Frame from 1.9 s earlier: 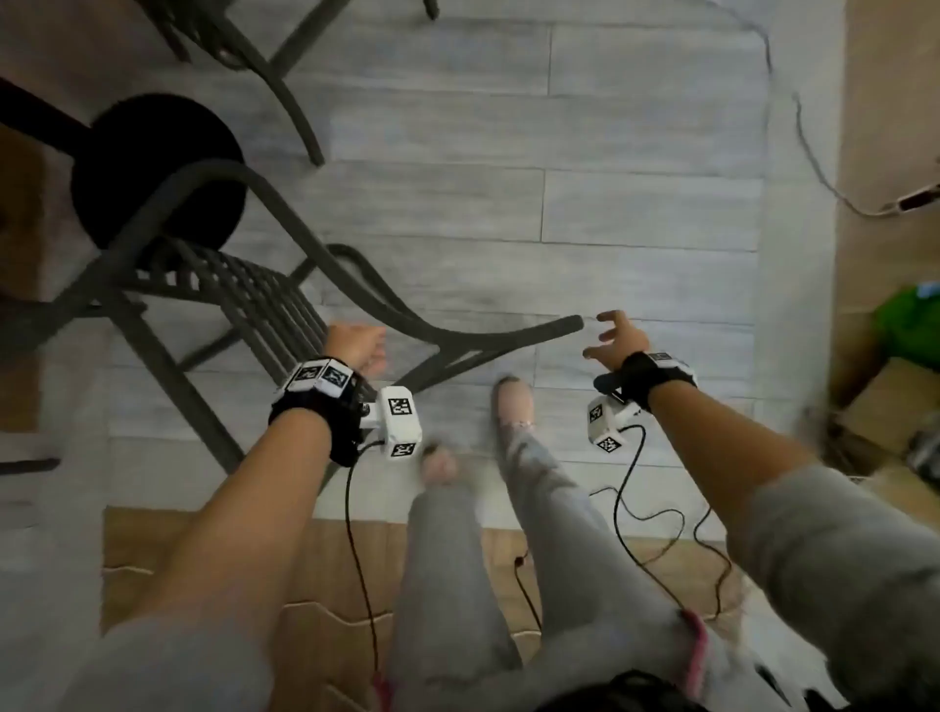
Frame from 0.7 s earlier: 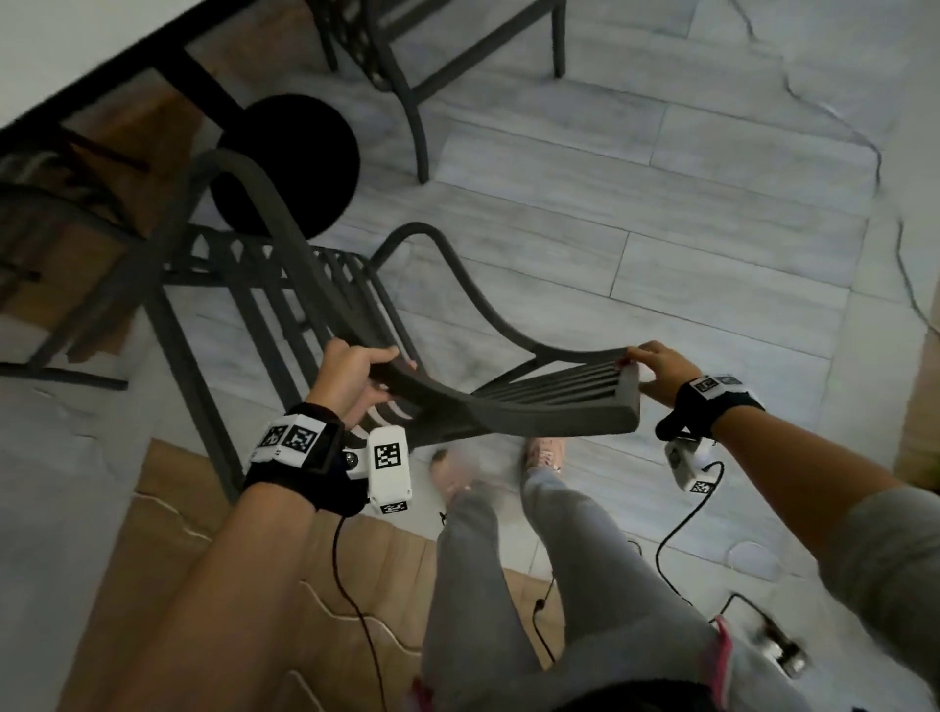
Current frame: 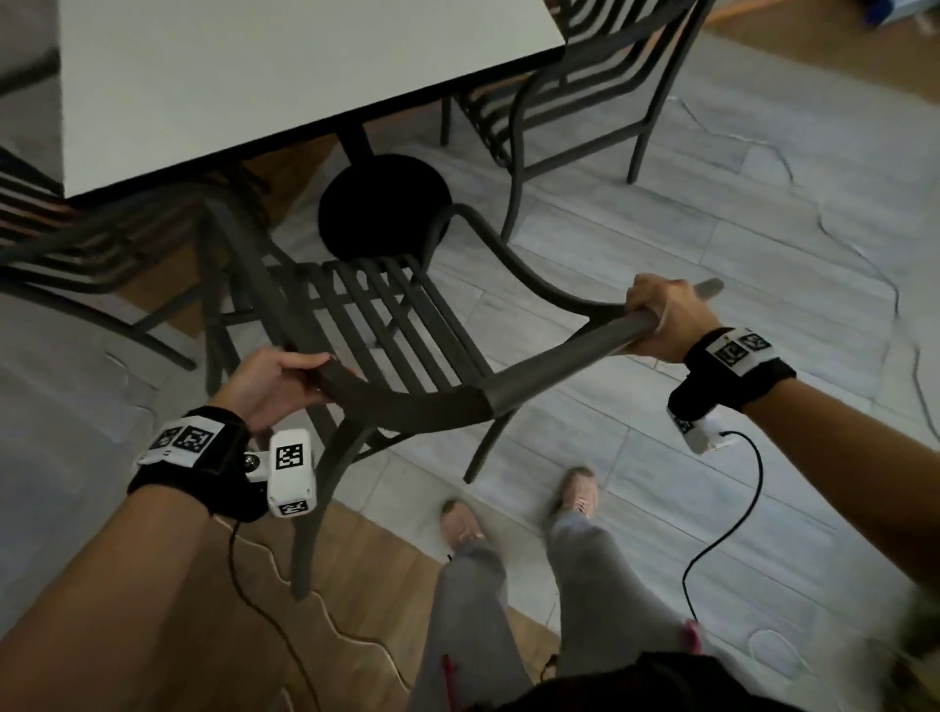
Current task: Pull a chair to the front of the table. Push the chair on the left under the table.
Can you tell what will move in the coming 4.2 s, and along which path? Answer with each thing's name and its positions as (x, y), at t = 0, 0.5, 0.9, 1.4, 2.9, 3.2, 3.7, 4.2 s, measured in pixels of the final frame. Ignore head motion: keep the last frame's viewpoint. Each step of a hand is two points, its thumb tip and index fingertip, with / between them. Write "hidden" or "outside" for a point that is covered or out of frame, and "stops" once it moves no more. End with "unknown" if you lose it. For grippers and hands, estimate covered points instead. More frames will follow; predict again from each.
dark slatted metal armchair: (404, 360) (403, 370) (378, 390) (360, 384) (370, 289) (375, 265) (361, 259) (357, 274)
left hand: (326, 357)/(335, 354) (259, 411)/(276, 392) (231, 423)/(240, 408) (278, 522)/(308, 471) (246, 394)/(280, 371) (251, 352)/(283, 338) (233, 363)/(245, 347) outside
right hand: (604, 354)/(634, 332) (537, 374)/(542, 374) (471, 418)/(469, 415) (423, 445)/(424, 437) (399, 347)/(426, 331) (398, 305)/(427, 294) (349, 318)/(349, 303) outside

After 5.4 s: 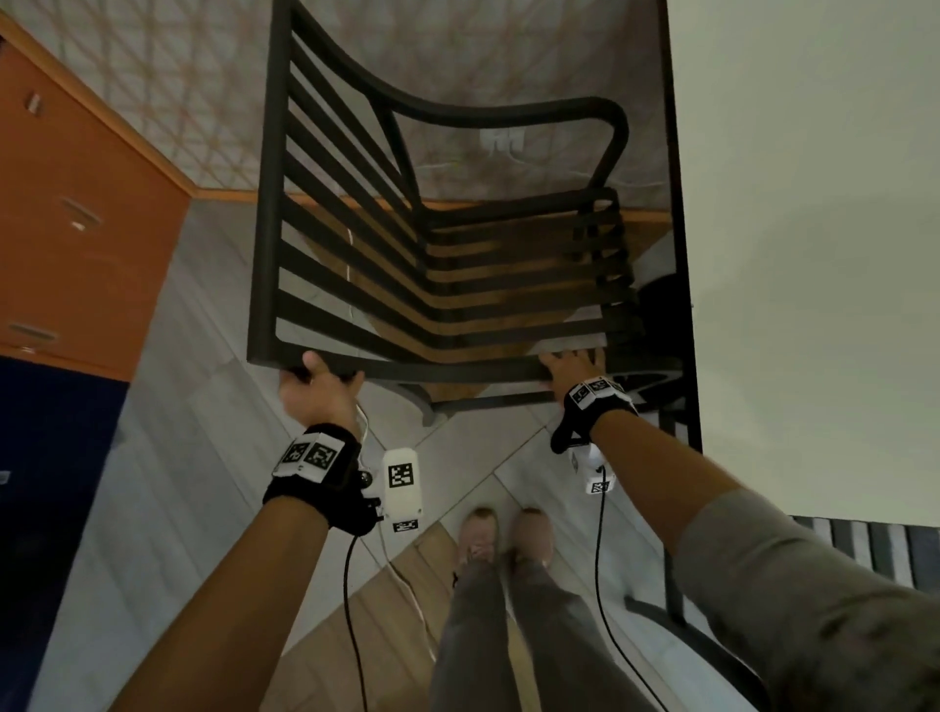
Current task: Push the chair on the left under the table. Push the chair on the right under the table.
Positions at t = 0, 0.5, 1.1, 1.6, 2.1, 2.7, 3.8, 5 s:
dark slatted metal armchair: (426, 264) (456, 239) (462, 229) (477, 251) stops
left hand: (309, 356)/(310, 349) (339, 302)/(340, 295) (353, 297)/(350, 287) (502, 373)/(482, 338) outside outside outside outside
right hand: (542, 386)/(542, 361) (556, 364)/(560, 344) (567, 358)/(565, 339) (562, 331)/(561, 300) outside unknown

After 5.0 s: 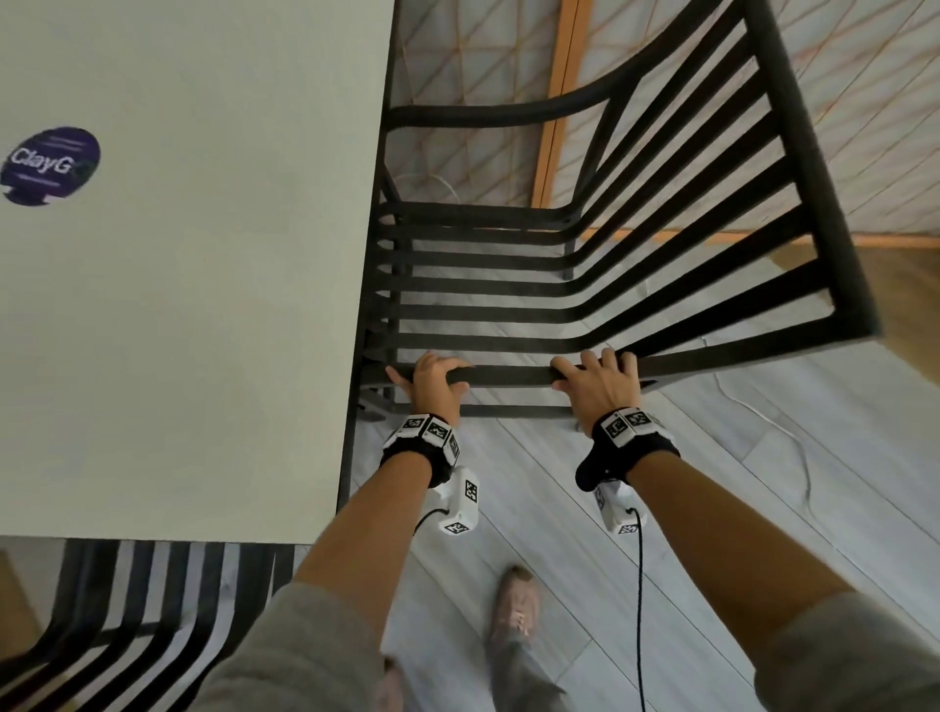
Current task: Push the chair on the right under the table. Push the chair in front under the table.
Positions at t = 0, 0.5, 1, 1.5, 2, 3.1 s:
dark slatted metal armchair: (154, 631) (154, 631) (154, 631) (154, 631) (160, 583) (192, 546)
dark slatted metal armchair: (587, 264) (585, 265) (575, 273) (540, 309) stops
left hand: (465, 384)/(469, 365) (457, 393)/(460, 375) (465, 446)/(466, 401) outside outside outside
right hand: (557, 379)/(559, 363) (551, 389)/(553, 375) (521, 414)/(529, 381) (281, 649)/(301, 587) outside outside

